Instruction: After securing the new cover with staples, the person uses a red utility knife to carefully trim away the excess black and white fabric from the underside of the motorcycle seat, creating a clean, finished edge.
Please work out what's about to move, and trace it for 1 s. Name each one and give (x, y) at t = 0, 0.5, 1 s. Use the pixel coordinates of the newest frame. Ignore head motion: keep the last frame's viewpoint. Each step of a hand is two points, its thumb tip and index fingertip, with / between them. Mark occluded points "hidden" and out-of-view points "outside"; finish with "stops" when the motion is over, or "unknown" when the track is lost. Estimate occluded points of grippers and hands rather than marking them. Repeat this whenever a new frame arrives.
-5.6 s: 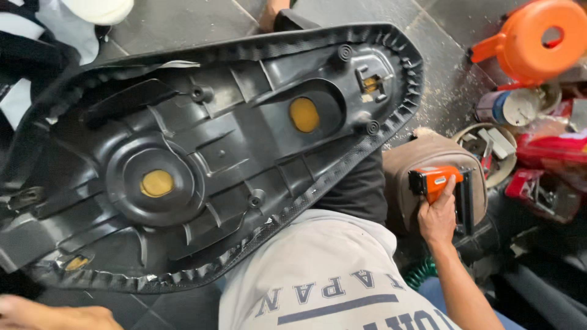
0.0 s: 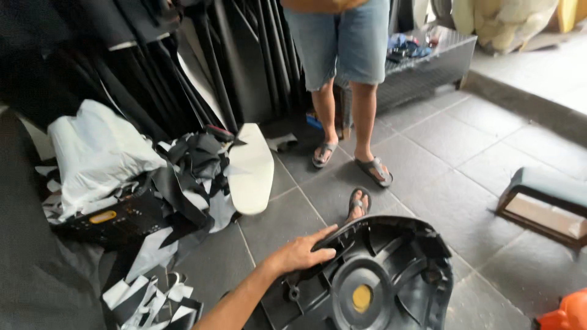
black motorcycle seat: (362, 291) (371, 278) (369, 280)
left hand: (333, 257)/(337, 231) (339, 249)/(342, 223) (341, 245)/(344, 223)

